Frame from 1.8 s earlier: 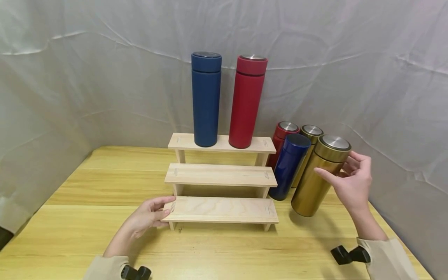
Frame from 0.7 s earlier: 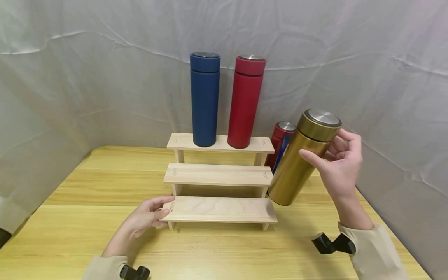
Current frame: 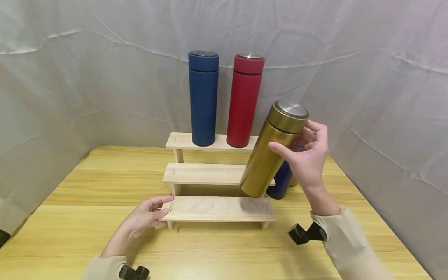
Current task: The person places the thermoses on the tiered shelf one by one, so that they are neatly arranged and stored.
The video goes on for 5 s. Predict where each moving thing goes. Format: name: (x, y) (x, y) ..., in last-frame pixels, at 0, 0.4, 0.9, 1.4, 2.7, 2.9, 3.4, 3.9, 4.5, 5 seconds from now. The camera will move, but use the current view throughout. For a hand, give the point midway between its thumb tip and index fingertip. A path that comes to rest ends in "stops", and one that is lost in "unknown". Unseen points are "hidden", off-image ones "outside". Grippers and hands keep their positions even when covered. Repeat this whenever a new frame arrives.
gold thermos with silver top: (272, 149) (252, 146) (232, 141) (212, 137) (199, 136) stops
right hand: (287, 133) (264, 129) (241, 124) (219, 121) (203, 115) (203, 114) (209, 116) (220, 122) (238, 129) (255, 132)

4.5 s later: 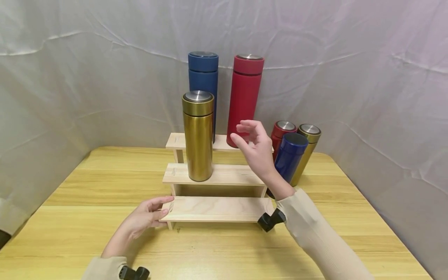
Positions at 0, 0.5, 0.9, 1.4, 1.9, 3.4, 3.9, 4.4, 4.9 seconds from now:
right hand: (238, 129) (255, 132) (270, 137) (286, 147) (301, 154) (297, 158) (294, 158) (294, 157) (296, 160)

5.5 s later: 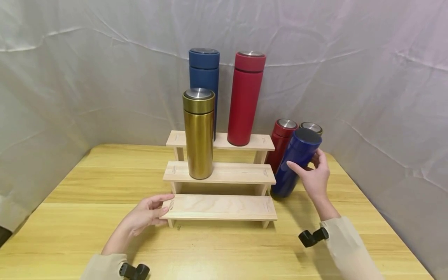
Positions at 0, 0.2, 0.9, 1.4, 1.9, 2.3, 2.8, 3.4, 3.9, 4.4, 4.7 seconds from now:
glossy dark blue thermos: (295, 163) (297, 161) (304, 153) (303, 143) (293, 134) (284, 126) (264, 127) (248, 135) stops
right hand: (303, 157) (306, 155) (310, 142) (309, 131) (299, 121) (290, 113) (269, 113) (252, 120) (250, 121) (251, 123) (262, 124)

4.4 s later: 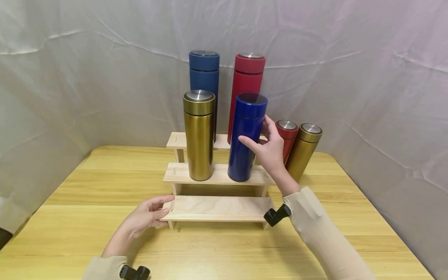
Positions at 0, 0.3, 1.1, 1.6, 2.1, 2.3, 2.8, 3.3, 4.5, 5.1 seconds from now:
right hand: (251, 124) (262, 125) (307, 129) (315, 133) (319, 135) (318, 137) (315, 142) (309, 147) (307, 151) (310, 153)

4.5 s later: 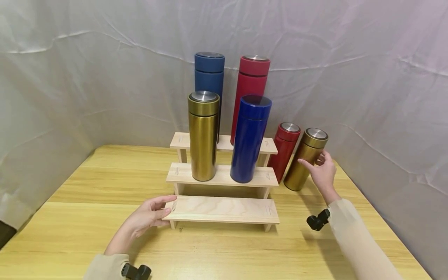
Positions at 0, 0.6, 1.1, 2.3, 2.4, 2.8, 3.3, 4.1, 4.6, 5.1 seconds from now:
gold thermos with silver top: (305, 159) (307, 161) (311, 162) (314, 163) (314, 165) (313, 168) (302, 170) (273, 172) (252, 175) (228, 175)
right hand: (309, 154) (313, 156) (319, 158) (321, 159) (321, 160) (319, 164) (311, 168) (281, 170) (260, 172) (235, 174)

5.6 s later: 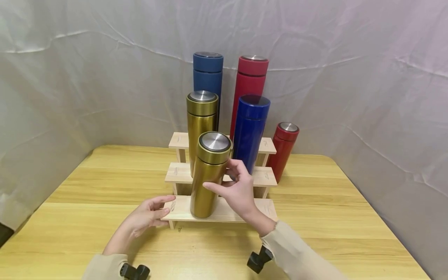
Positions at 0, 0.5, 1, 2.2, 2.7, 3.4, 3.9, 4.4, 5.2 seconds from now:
gold thermos with silver top: (209, 175) (201, 175) stops
right hand: (216, 174) (207, 172) (203, 170) (224, 178) (242, 181) (275, 168) (288, 153) (293, 138) (289, 135)

